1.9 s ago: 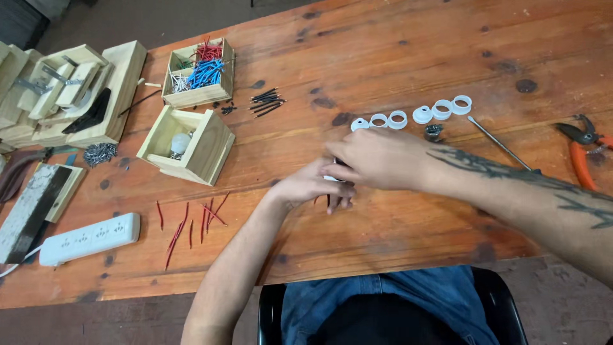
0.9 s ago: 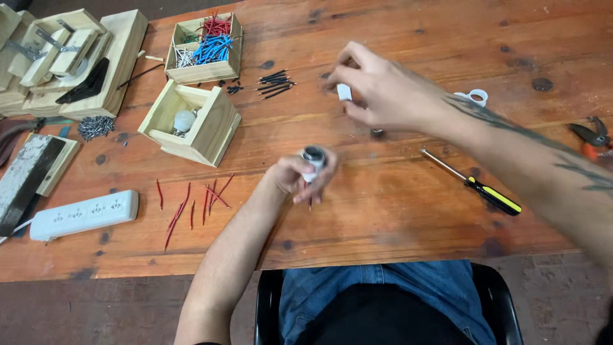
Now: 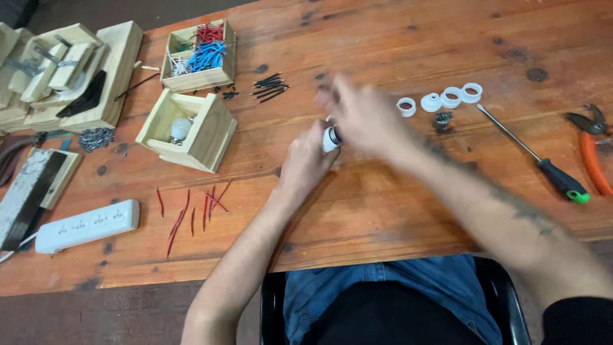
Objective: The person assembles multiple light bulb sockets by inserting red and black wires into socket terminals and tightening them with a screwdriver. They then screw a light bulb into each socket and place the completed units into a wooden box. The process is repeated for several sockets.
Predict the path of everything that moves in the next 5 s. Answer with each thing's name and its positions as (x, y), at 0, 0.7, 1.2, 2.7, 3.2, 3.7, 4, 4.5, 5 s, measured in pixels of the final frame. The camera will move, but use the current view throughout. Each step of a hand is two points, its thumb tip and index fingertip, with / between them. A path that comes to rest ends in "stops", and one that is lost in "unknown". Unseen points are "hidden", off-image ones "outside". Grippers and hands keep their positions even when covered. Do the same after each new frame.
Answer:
white plastic socket ring: (331, 138) (339, 158) (345, 172) (367, 187) (363, 195) (349, 159) (343, 143) (335, 123) (335, 123)
white domed socket cap: (327, 142) hidden hidden hidden (349, 198) (348, 203) (350, 204) (346, 185) (333, 165)
metal and black socket core: (337, 135) hidden hidden (377, 187) (356, 196) (359, 201) (362, 200) (358, 178) (439, 127)
short black wire: hidden hidden hidden hidden hidden hidden hidden (349, 210) (400, 147)
left hand: (336, 149)/(330, 130) (347, 207)/(360, 193) (362, 185)/(362, 179) (386, 204)/(379, 200) (366, 226)/(365, 226) (370, 233)/(361, 225) (373, 233)/(365, 223) (372, 208)/(364, 203) (354, 185)/(340, 172)
right hand: (322, 101)/(336, 101) (330, 191)/(337, 181) (354, 174)/(348, 163) (366, 198)/(368, 182) (369, 206)/(355, 192) (309, 137)/(304, 121) (318, 137)/(308, 117) (356, 191)/(347, 174) (429, 142)/(431, 113)

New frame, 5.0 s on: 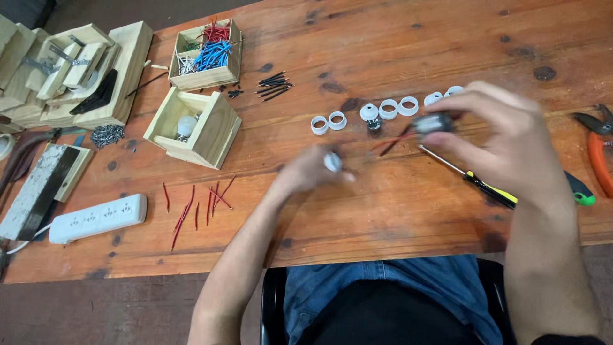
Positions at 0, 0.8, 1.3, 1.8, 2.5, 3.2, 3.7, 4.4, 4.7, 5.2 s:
white domed socket cap: (332, 162) (293, 131) (303, 127) stops
metal and black socket core: (433, 125) (433, 162) (409, 168) (384, 161) (364, 162) (368, 169) (369, 173) (367, 169) (366, 168) (367, 174)
short black wire: (394, 144) (396, 178) (377, 186) (366, 143) (363, 138) (365, 145) (372, 149) (367, 146) stops
short red wire: (388, 143) (389, 175) (371, 184) (358, 138) (367, 142) (370, 147) (378, 150) (370, 146) stops
yellow and black screwdriver: (476, 182) (476, 182) (476, 182) (476, 182) (464, 177) (438, 194) (439, 199) (441, 187) (440, 189) (441, 195)
left hand: (353, 182)/(339, 169) (296, 137)/(285, 109) (308, 138)/(292, 109) (390, 171)/(391, 153) (367, 161)/(366, 160) (371, 170)/(370, 166) (374, 178)/(378, 174) (368, 174)/(372, 173) (368, 173)/(370, 173) (372, 179)/(374, 172)
right hand: (422, 139)/(425, 110) (434, 164)/(434, 151) (415, 168)/(409, 155) (383, 169)/(395, 162) (472, 191)/(475, 178) (442, 201)/(444, 187) (448, 200)/(437, 211) (447, 184)/(473, 200) (436, 202)/(448, 187) (441, 211)/(446, 193)

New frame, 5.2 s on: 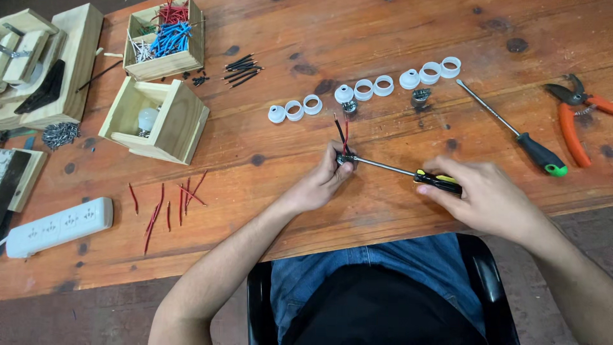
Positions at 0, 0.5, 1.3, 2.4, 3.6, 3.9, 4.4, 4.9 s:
metal and black socket core: (346, 159) (346, 160) (346, 159) (355, 164) (314, 125) (307, 133) (337, 140) (335, 141)
short black wire: (340, 133) (342, 134) (341, 131) (407, 122) hidden hidden hidden hidden
short red wire: (347, 133) (350, 134) (349, 131) (361, 150) hidden hidden (337, 116) (332, 122)
yellow and black screwdriver: (420, 176) (422, 173) (423, 174) (390, 132) (390, 132) (390, 132) (429, 159) (393, 172)
left hand: (350, 165)/(352, 157) (351, 167)/(352, 159) (350, 164)/(350, 158) (353, 166)/(366, 153) (325, 131)/(322, 117) (324, 128)/(318, 128) (347, 147)/(344, 131) (348, 151)/(333, 137)
right hand: (421, 192)/(425, 173) (434, 170)/(433, 176) (424, 188)/(428, 169) (397, 134)/(393, 127) (258, 61)/(259, 65) (276, 49)/(286, 48) (431, 172)/(450, 159) (395, 180)/(400, 173)

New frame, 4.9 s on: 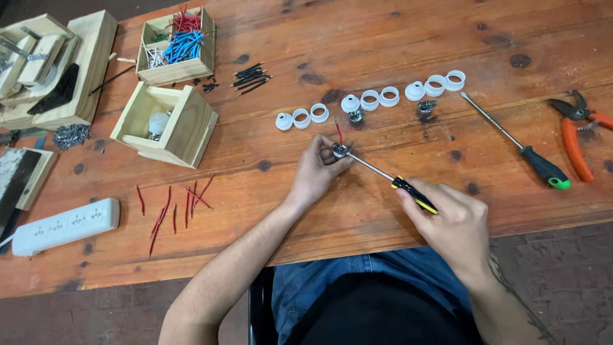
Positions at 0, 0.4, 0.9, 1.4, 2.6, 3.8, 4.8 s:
metal and black socket core: (340, 150) (341, 150) (341, 154) (344, 154) (340, 150) (347, 154) (355, 162)
short red wire: (338, 132) (341, 133) (347, 145) hidden (347, 137) (352, 129) (363, 138)
yellow and black screwdriver: (397, 183) (399, 183) (397, 184) (404, 177) (404, 178) (415, 169) (423, 167)
left hand: (354, 160)/(339, 146) (354, 161)/(340, 146) (358, 164)/(342, 147) (359, 168)/(349, 146) (334, 152)/(352, 147) (341, 151)/(357, 147) (350, 157)/(365, 153)
right hand: (399, 191)/(404, 184) (403, 191)/(405, 183) (401, 190)/(400, 191) (409, 181)/(409, 176) (411, 181)/(400, 192) (439, 166)/(428, 157) (405, 174)/(409, 153)

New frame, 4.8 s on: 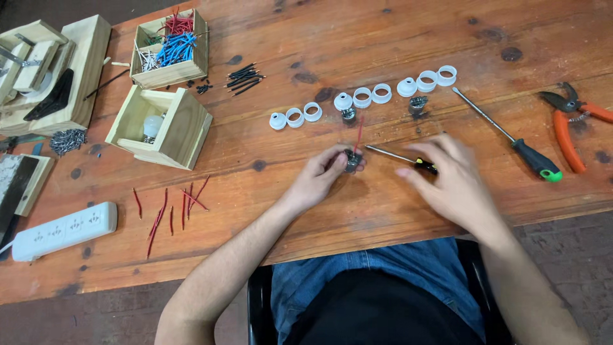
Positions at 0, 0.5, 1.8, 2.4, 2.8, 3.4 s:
metal and black socket core: (351, 160) (355, 157) (276, 137) stops
short red wire: (359, 136) (373, 99) (193, 199) stops
yellow and black screwdriver: (419, 163) (385, 152) (418, 166) (485, 163) (492, 159) (500, 155)
left hand: (346, 155)/(361, 151) (357, 158)/(364, 152) (275, 141)/(273, 133) (282, 150)/(272, 129) (282, 151)/(269, 133) (278, 148)/(272, 135)
right hand: (401, 171)/(405, 150) (352, 101)/(348, 113) (419, 177)/(429, 157) (482, 175)/(501, 170) (490, 166)/(506, 156) (496, 160)/(516, 154)

